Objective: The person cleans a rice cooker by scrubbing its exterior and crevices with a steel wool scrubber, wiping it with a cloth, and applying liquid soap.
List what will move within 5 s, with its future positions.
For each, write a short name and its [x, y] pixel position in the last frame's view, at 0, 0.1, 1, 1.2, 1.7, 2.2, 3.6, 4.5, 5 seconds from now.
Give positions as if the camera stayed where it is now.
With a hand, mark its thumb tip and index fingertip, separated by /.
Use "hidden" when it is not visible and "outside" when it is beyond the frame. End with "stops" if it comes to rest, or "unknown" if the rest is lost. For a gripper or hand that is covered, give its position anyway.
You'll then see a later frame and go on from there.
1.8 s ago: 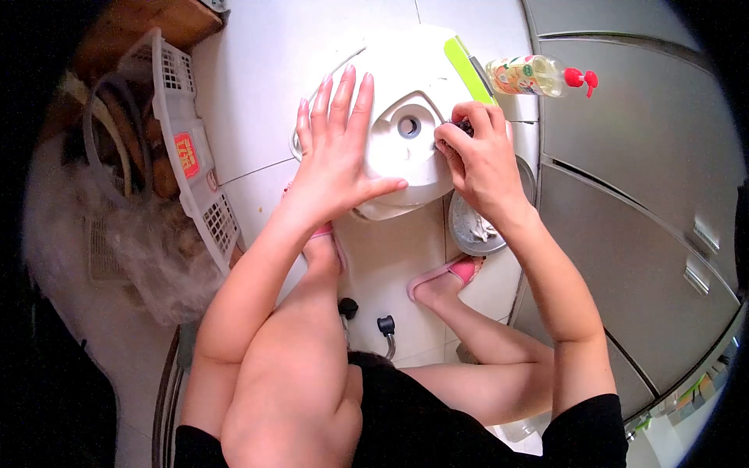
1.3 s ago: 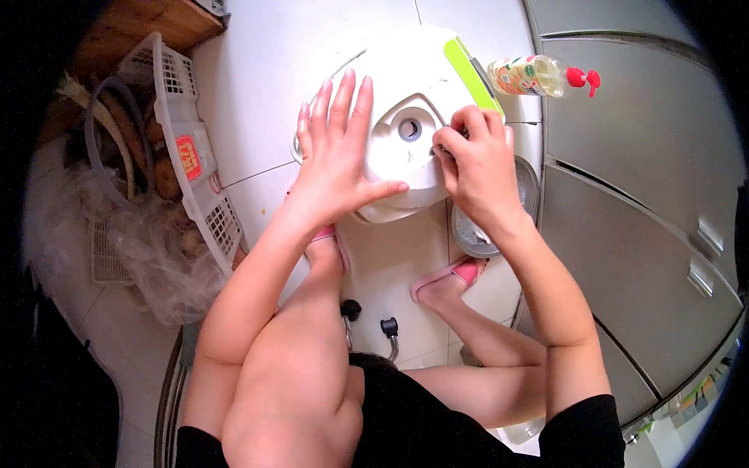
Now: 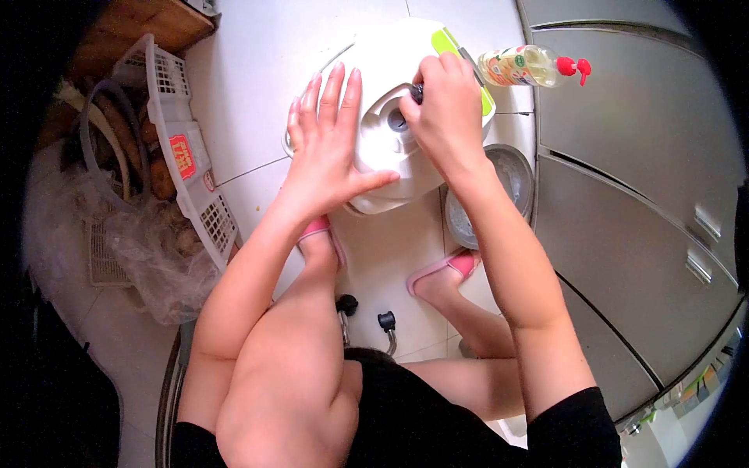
steel wool scrubber: [420, 95] [437, 113] [441, 117] [441, 113] [415, 87] [411, 93] [401, 108] [388, 117] [380, 127]
right hand: [407, 97]/[420, 80] [421, 115]/[434, 101] [431, 121]/[442, 111] [428, 119]/[439, 106] [404, 88]/[414, 71] [384, 93]/[420, 75] [403, 140]/[402, 120] [390, 159]/[383, 130] [377, 165]/[378, 141]

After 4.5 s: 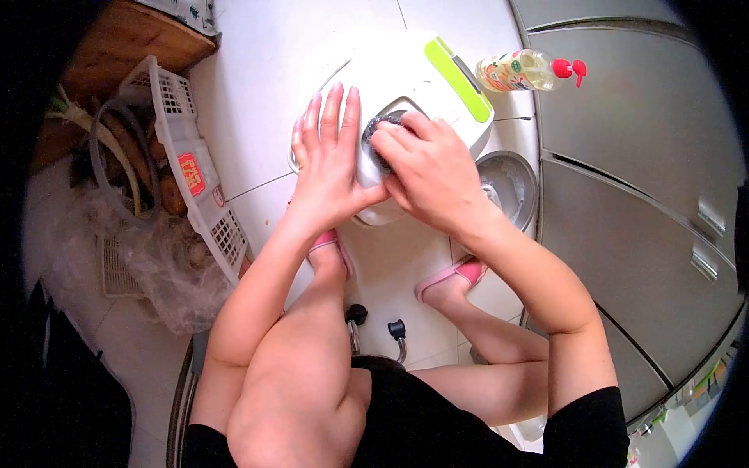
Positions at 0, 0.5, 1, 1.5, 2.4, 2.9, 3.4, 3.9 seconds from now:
steel wool scrubber: [385, 133] [377, 144] [531, 195] [528, 213] [507, 156] [473, 105] stops
left hand: [389, 187]/[352, 91] [380, 182]/[355, 90] [410, 195]/[394, 95] [482, 232]/[509, 221] [473, 233]/[484, 221] [467, 229]/[482, 218] [474, 234]/[487, 225] [472, 211]/[472, 194]
right hand: [390, 173]/[382, 147] [377, 180]/[377, 157] [522, 208]/[529, 184] [528, 213]/[534, 205] [514, 147]/[507, 139] [503, 87]/[485, 73] [521, 175]/[519, 162] [476, 214]/[492, 186]

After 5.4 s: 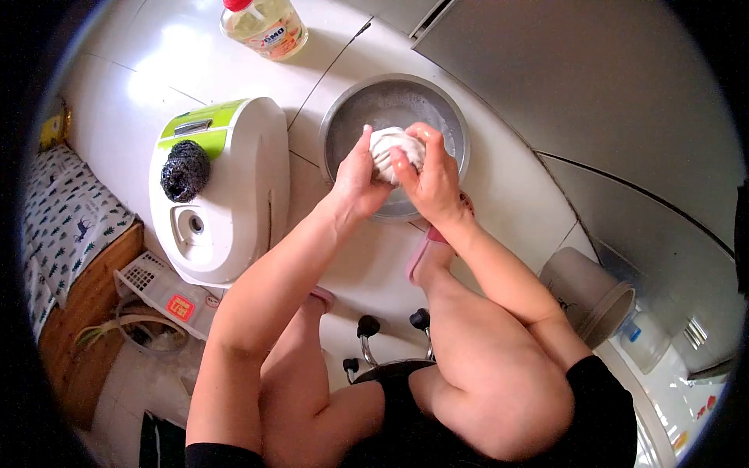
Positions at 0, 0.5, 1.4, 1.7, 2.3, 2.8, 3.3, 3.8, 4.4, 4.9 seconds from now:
white cleaning cloth: [394, 153] [406, 163] [406, 176] [403, 158] [409, 178] [414, 165] [420, 193] [198, 253] [175, 223] [188, 257]
left hand: [366, 125]/[395, 132] [384, 110]/[396, 141] [422, 164]/[405, 163] [392, 155]/[390, 139] [387, 154]/[386, 136] [389, 170]/[389, 140] [379, 217]/[375, 184] [262, 303]/[263, 261] [160, 262]/[155, 252] [163, 253]/[159, 247]
right hand: [391, 152]/[410, 137] [410, 134]/[391, 142] [404, 159]/[391, 168] [432, 143]/[420, 148] [417, 161]/[398, 155] [459, 145]/[428, 140] [463, 125]/[426, 133] [219, 279]/[185, 245] [189, 240]/[175, 224] [198, 266]/[182, 254]

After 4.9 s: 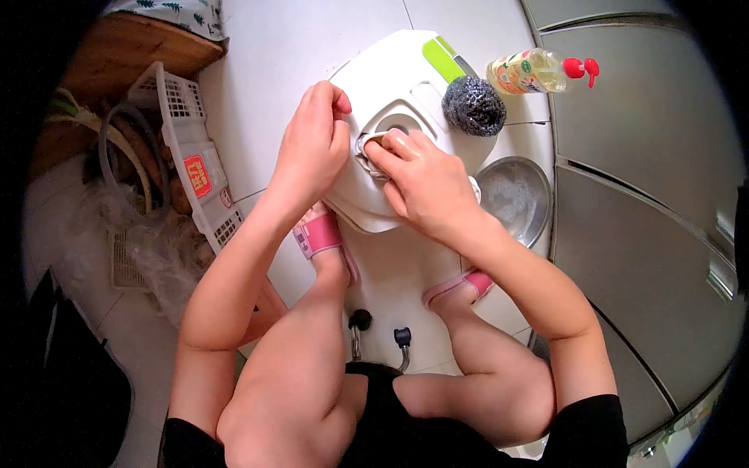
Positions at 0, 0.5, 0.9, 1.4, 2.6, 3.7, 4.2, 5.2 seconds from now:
white cleaning cloth: [374, 156] [375, 154] [396, 182] [375, 159] [377, 160] [376, 161] [395, 167] [383, 154]
left hand: [334, 116]/[334, 106] [343, 129]/[338, 114] [344, 131]/[338, 116] [342, 130]/[338, 117] [342, 128]/[336, 117] [343, 131]/[336, 118] stops
right hand: [387, 178]/[378, 149] [388, 178]/[380, 151] [410, 191]/[403, 171] [396, 188]/[375, 145] [395, 192]/[374, 146] [396, 186]/[374, 144] [411, 196]/[403, 152] [389, 168]/[399, 145]

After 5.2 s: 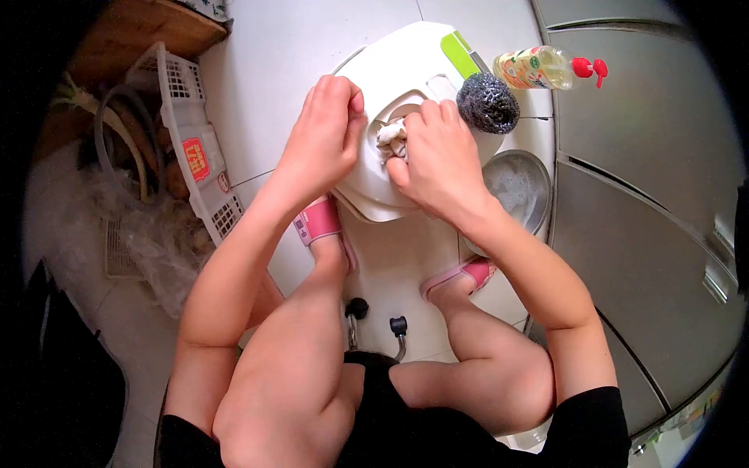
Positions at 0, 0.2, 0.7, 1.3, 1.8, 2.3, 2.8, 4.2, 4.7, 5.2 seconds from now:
white cleaning cloth: [393, 139] [397, 148] [394, 133] [403, 142] [405, 122] [426, 144] [423, 171] [381, 151] [386, 170] [400, 219]
right hand: [398, 154]/[410, 131] [400, 180]/[406, 134] [395, 169]/[408, 125] [400, 163]/[421, 149] [411, 151]/[414, 108] [432, 172]/[448, 132] [425, 188]/[425, 154] [383, 209]/[390, 141] [398, 207]/[393, 163] [408, 227]/[404, 202]

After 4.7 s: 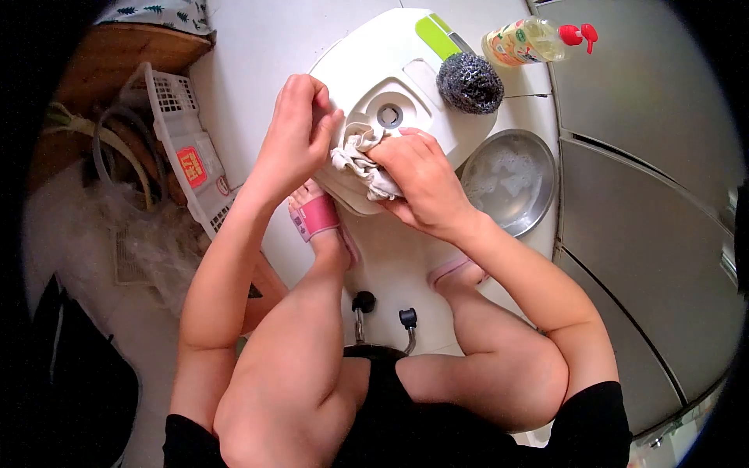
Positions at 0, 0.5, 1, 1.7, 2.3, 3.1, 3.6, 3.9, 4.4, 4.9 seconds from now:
white cleaning cloth: [364, 159] [383, 206] [365, 154] [405, 137] [402, 153] [449, 189] [485, 257] [530, 244] [526, 189] [561, 205]
left hand: [334, 112]/[320, 101] [335, 116]/[321, 105] [377, 186]/[365, 140] [374, 172]/[391, 135] [379, 177]/[387, 149] [417, 219]/[432, 203] [462, 260]/[483, 236] [471, 259]/[505, 235] [433, 182]/[453, 170] [429, 168]/[436, 117]
right hand: [383, 196]/[369, 151] [392, 215]/[382, 190] [387, 248]/[381, 182] [420, 177]/[432, 152] [421, 177]/[438, 159] [475, 221]/[480, 198] [452, 281]/[437, 245] [514, 236]/[509, 213] [508, 191]/[526, 183] [477, 110]/[502, 72]

